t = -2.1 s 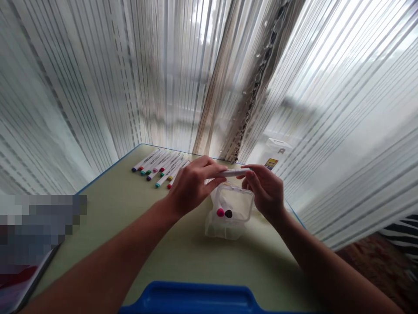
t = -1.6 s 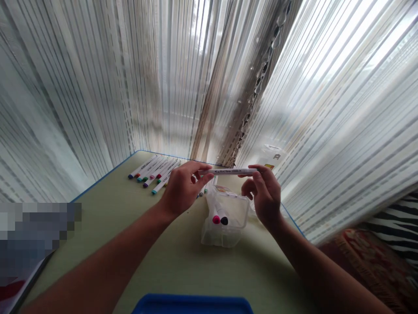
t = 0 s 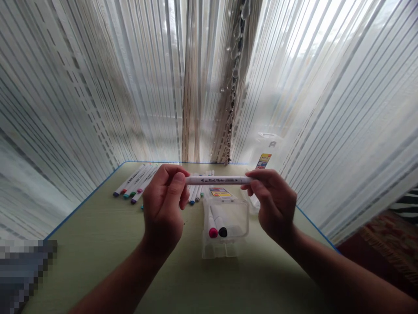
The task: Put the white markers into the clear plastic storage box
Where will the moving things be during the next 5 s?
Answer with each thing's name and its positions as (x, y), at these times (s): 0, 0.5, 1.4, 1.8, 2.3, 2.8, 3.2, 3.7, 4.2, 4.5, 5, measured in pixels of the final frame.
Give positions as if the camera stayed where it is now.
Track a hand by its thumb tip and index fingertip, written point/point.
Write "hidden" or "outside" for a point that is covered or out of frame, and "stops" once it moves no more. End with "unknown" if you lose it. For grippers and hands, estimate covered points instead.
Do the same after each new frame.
left hand: (183, 175)/(188, 180) (184, 176)/(191, 182) (184, 177)/(192, 184) stops

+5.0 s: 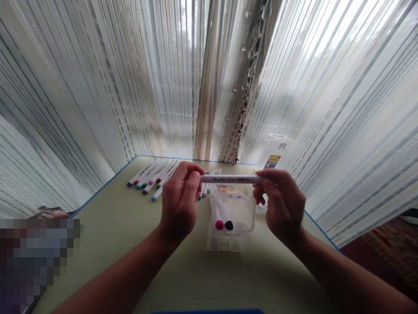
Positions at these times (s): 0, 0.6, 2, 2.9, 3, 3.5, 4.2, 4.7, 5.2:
right hand: (266, 182)/(258, 177) (265, 181)/(257, 176) (264, 182)/(257, 176) (265, 183)/(255, 178) (264, 183)/(256, 178) (265, 183)/(257, 179) (265, 187)/(254, 184) (263, 186)/(252, 185) (261, 185)/(250, 189)

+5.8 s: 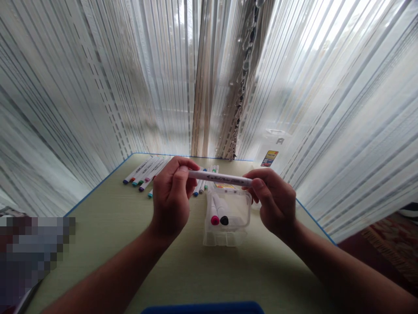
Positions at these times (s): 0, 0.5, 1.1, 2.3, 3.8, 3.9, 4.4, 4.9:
white marker: (219, 178) (219, 180) (217, 180) (217, 180) (219, 177) (220, 177) (222, 171) (222, 169)
right hand: (254, 181)/(245, 183) (251, 183)/(244, 185) (249, 185)/(244, 186) (248, 186)/(244, 187) (249, 182)/(246, 182) (250, 181)/(247, 182) (256, 168)/(250, 171) (255, 169)/(251, 167)

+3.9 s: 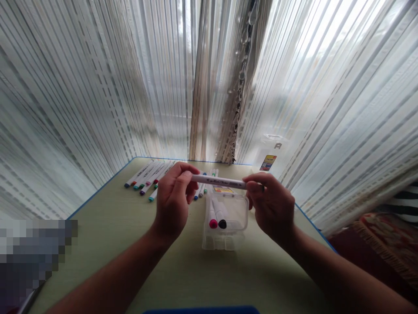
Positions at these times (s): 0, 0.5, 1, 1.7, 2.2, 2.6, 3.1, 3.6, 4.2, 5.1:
white marker: (219, 181) (220, 175) stops
right hand: (247, 186)/(244, 186) (254, 173)/(248, 175) (253, 173)/(249, 172) (253, 170)/(250, 170) (251, 170)/(248, 172) (251, 171)/(248, 172) (250, 172)/(247, 172) (250, 169)/(247, 173) (251, 173)/(248, 173) (250, 176)/(247, 175)

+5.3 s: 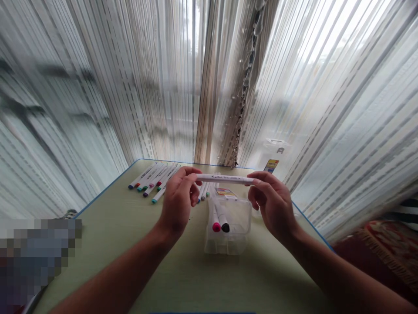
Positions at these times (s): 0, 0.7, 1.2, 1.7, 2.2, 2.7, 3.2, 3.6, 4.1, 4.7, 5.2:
white marker: (223, 179) (222, 184) (220, 186) (220, 186) (220, 187) (220, 188) (220, 190) stops
clear plastic storage box: (227, 222) (227, 222) (227, 222) (227, 222) (227, 222) (227, 222) (225, 225) (224, 228) (223, 229) (223, 230) (221, 234)
left hand: (197, 177)/(200, 176) (201, 178)/(204, 181) (202, 177)/(205, 181) (202, 177)/(205, 181) (204, 178)/(207, 183) (205, 178)/(209, 184) (206, 179)/(211, 186) (206, 180)/(211, 187) (206, 180)/(211, 188) (208, 180)/(212, 187) (210, 182)/(213, 187)
right hand: (253, 180)/(250, 179) (247, 184)/(243, 188) (243, 187)/(240, 193) (242, 189)/(238, 193) (241, 189)/(238, 195) (242, 190)/(238, 196) (239, 191)/(235, 197) (236, 192)/(233, 199) (237, 192)/(233, 200) (236, 192)/(230, 201) (233, 195)/(228, 203)

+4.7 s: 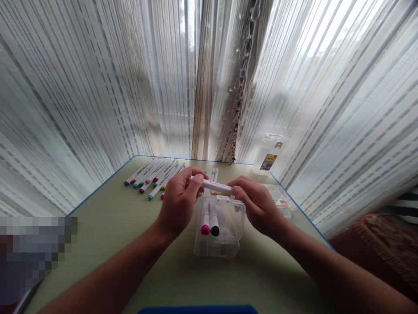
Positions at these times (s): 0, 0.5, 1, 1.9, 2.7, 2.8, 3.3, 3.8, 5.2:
clear plastic storage box: (219, 225) (217, 229) (217, 230) (215, 233) stops
right hand: (232, 187)/(227, 196) (230, 190)/(225, 198) (229, 190)/(224, 200) (228, 191)/(222, 203) (225, 192)/(220, 202) (226, 192)/(220, 201) (226, 193)/(220, 202) (226, 193)/(221, 203) (225, 194)/(223, 204)

